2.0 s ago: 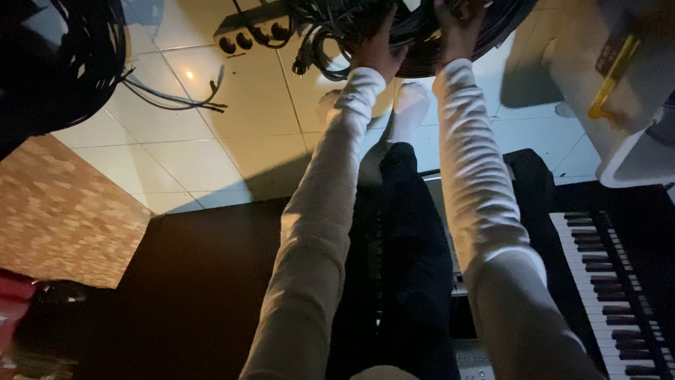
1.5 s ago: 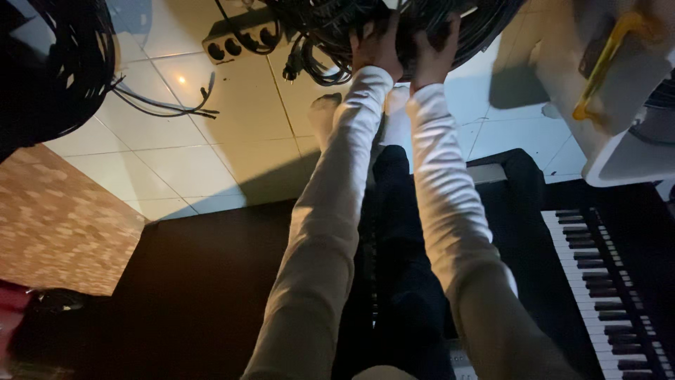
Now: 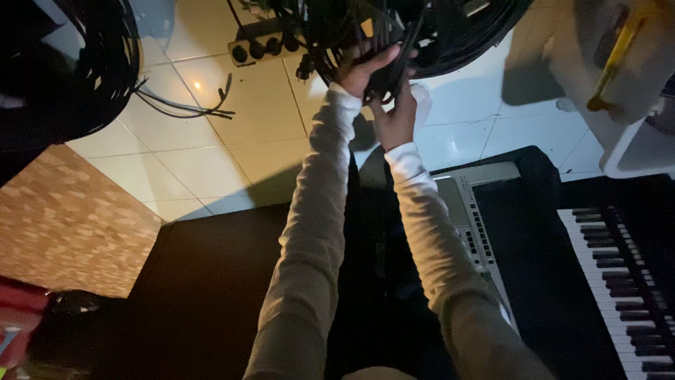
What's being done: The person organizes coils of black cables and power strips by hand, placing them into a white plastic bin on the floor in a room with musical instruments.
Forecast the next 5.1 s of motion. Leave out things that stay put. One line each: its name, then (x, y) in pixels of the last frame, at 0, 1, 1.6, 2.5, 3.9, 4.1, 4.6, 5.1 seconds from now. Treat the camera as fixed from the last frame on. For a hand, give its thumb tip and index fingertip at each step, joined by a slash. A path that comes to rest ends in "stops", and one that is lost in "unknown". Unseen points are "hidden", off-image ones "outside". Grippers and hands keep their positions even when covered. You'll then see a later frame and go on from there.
coil of thick black cable: (374, 37) (373, 40) (368, 41) (413, 84) (417, 81) (411, 76) (419, 67) (524, 38)
scuffed cream power strip: (264, 44) (264, 44) (264, 44) (305, 55) (250, 38) (302, 51) (333, 50) outside
left hand: (393, 54)/(403, 43) (388, 101)/(366, 64) (309, 77)/(309, 73) (329, 76)/(336, 72) (268, 77)/(252, 46) (311, 104)/(298, 56) (354, 163)/(317, 60) (378, 139)/(357, 61)
right hand: (372, 95)/(388, 70) (365, 81)/(366, 63) (360, 86)/(361, 74) (380, 193)/(384, 174) (364, 167)/(373, 164) (356, 153)/(358, 140) (354, 149)/(364, 129) (387, 218)/(396, 176)

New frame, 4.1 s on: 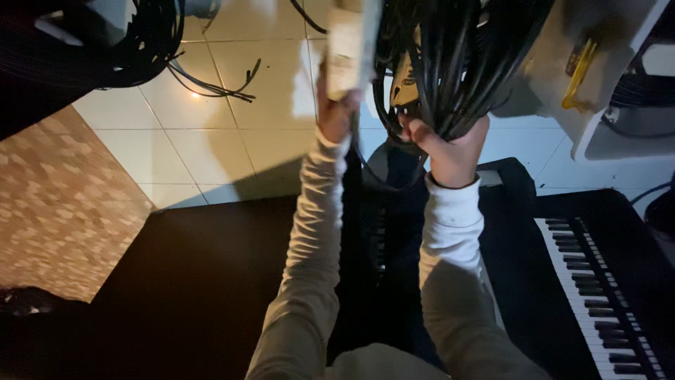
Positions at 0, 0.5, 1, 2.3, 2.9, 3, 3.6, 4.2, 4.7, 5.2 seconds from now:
coil of thick black cable: (469, 58) (478, 52) (620, 3) hidden hidden hidden hidden outside outside outside
scuffed cream power strip: (350, 47) (403, 49) outside hidden hidden hidden hidden hidden outside outside
left hand: (359, 90)/(350, 49) (408, 133)/(377, 48) (450, 99)/(435, 36) unknown
right hand: (413, 123)/(416, 112) (412, 118)/(421, 103) (479, 141)/(484, 112) unknown

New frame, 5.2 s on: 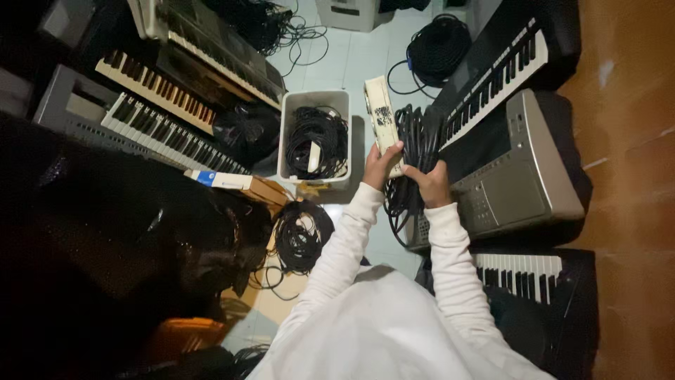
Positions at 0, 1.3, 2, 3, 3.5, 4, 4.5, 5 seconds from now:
coil of thick black cable: (418, 148) (399, 108) (402, 96) (384, 91) (334, 79) (233, 86) (149, 145) (119, 188)
scuffed cream power strip: (384, 122) (373, 91) (374, 84) (355, 80) (305, 70) (206, 92) (134, 163) (108, 217)
left hand: (397, 146)/(396, 139) (388, 107)/(386, 105) (390, 98)/(388, 97) (370, 95)/(371, 93) (322, 83)/(322, 80) (229, 102)/(225, 97) (162, 159)/(160, 159) (133, 205)/(129, 205)
right hand: (405, 170)/(419, 167) (392, 122)/(394, 118) (394, 111)/(394, 109) (377, 108)/(378, 102) (328, 96)/(328, 90) (237, 112)/(236, 108) (167, 163)/(164, 160) (147, 202)/(141, 201)

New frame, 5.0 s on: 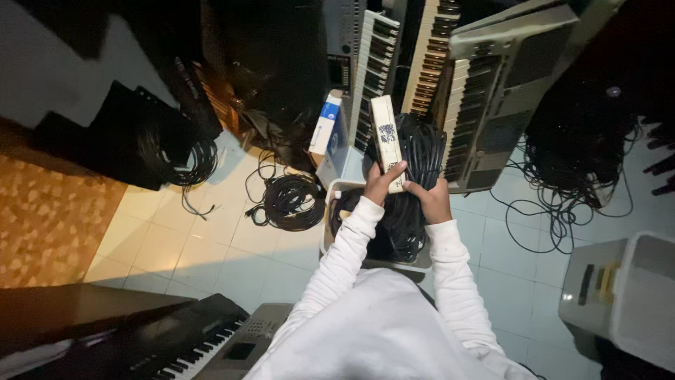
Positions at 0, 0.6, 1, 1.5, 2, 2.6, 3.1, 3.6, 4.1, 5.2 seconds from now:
coil of thick black cable: (420, 158) (417, 181) (405, 189) (405, 222) (408, 278) (389, 285) (433, 283) (438, 288) (445, 285) (407, 280)
scuffed cream power strip: (388, 141) (385, 162) (379, 177) (376, 208) (384, 271) (358, 283) (410, 288) (421, 290) (442, 290) (467, 278)
left hand: (401, 164)/(399, 154) (398, 187)/(393, 174) (390, 201)/(386, 188) (389, 236)/(384, 225) (398, 300)/(390, 285) (374, 318)/(368, 305) (419, 312)/(400, 303) (432, 312)/(415, 298) (454, 311)/(442, 301) (415, 322)/(382, 305)
right hand: (408, 185)/(408, 176) (402, 207)/(404, 199) (395, 220)/(399, 204) (394, 254)/(395, 241) (401, 313)/(403, 300) (384, 321)/(380, 309) (411, 315)/(411, 310) (434, 311)/(430, 313) (457, 306)/(453, 304) (464, 284)/(468, 274)

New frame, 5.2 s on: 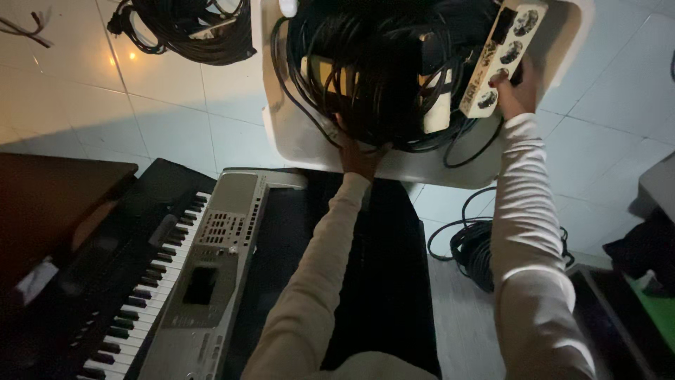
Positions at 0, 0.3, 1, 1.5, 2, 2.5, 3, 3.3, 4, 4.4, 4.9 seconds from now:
coil of thick black cable: (390, 69) (396, 75) (425, 97) (434, 95) (435, 101) (445, 115) (430, 108) (428, 91) (425, 102) (409, 105) (379, 94)
scuffed cream power strip: (504, 58) (506, 69) (559, 77) (562, 71) (562, 89) (558, 111) (513, 105) stops
left hand: (392, 147)/(340, 116) (383, 144)/(317, 125) (397, 125)/(352, 86) (395, 124)/(353, 80) (397, 125)/(353, 84) (400, 128)/(356, 89) (420, 140)/(379, 107) (422, 160)/(384, 127) (414, 131)/(370, 88) (403, 129)/(368, 85) (361, 118)/(316, 105)
right hand: (500, 72)/(514, 52) (497, 88)/(538, 71) (549, 90)/(572, 74) (551, 100)/(570, 81) (522, 122)/(546, 103) (501, 132)/(544, 115) (465, 142)/(472, 140) (469, 132)/(473, 136) (444, 130)/(470, 128) (440, 130)/(465, 125) (370, 133)/(418, 122)

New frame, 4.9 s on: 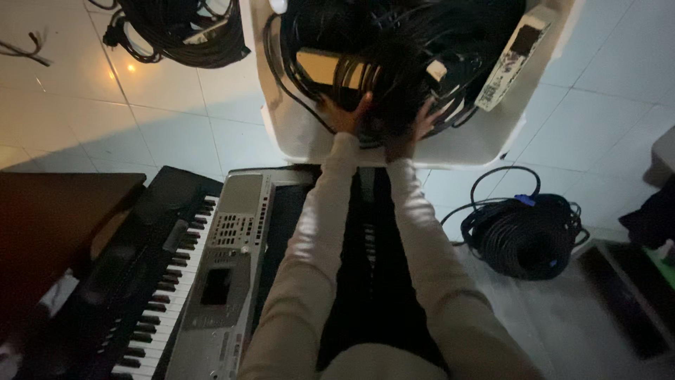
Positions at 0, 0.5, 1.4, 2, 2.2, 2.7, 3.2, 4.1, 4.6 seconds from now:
coil of thick black cable: (401, 58) (396, 57) (221, 343) (221, 343) (221, 343) (221, 343) (221, 343) (221, 343) hidden
left hand: (371, 99)/(323, 91) (366, 97)/(322, 86) (384, 148)/(368, 83) (53, 62)/outside outside outside (88, 379)/(105, 360) outside outside
right hand: (382, 114)/(430, 99) (374, 111)/(410, 90) (412, 79)/(390, 45) outside outside outside outside outside outside

